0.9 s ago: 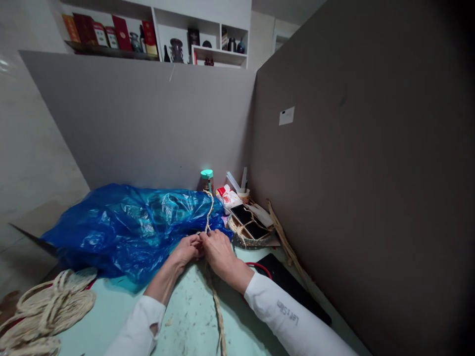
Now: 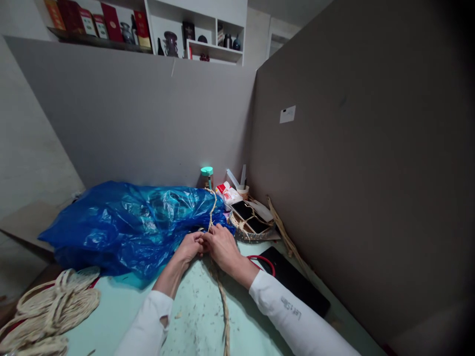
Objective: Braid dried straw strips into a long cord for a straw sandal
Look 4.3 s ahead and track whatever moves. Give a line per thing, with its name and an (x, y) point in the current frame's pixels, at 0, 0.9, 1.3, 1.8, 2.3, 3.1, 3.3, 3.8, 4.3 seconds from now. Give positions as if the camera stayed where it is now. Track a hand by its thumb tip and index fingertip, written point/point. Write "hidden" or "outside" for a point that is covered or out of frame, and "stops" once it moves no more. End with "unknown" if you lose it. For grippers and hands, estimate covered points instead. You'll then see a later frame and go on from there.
braided straw cord: (215, 265) (213, 265) (209, 260) (208, 264) (208, 265) (213, 263) (208, 258) (204, 239) (202, 222)
right hand: (206, 242)/(205, 241) (210, 244)/(207, 240) (213, 237)/(212, 236) (214, 238)/(208, 240) (210, 239)/(206, 241) (214, 239)/(212, 226) (218, 236)/(213, 228) (206, 238)/(207, 243) (200, 244)/(205, 249)

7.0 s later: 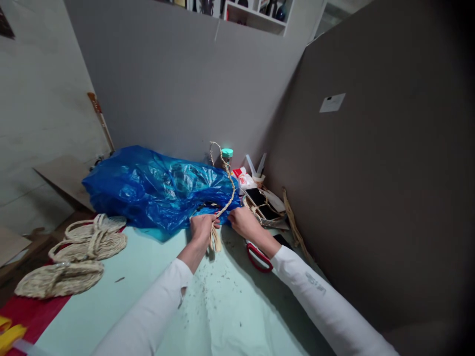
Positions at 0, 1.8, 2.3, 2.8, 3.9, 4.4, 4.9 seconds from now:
right hand: (230, 214)/(227, 219) (224, 229)/(222, 230) (224, 228)/(221, 230) (220, 223)/(219, 227) (215, 220)/(215, 221) (215, 219)/(216, 218) (214, 223)/(213, 217)

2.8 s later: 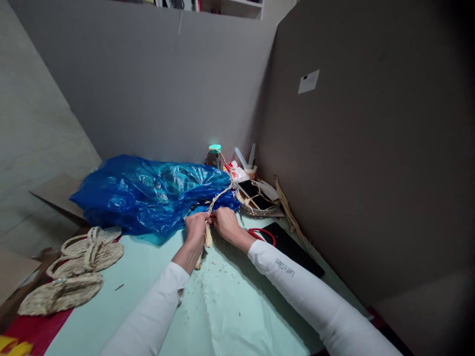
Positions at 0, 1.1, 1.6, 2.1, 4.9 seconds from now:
braided straw cord: (227, 189) (227, 185) (225, 184) (220, 180) (232, 186)
black smartphone: (293, 249) (293, 249) (293, 249) (293, 249) (300, 239)
right hand: (214, 219)/(214, 223) (209, 218)/(210, 218) (209, 216)/(210, 216) (208, 220)/(207, 214) (287, 256)/(291, 236)

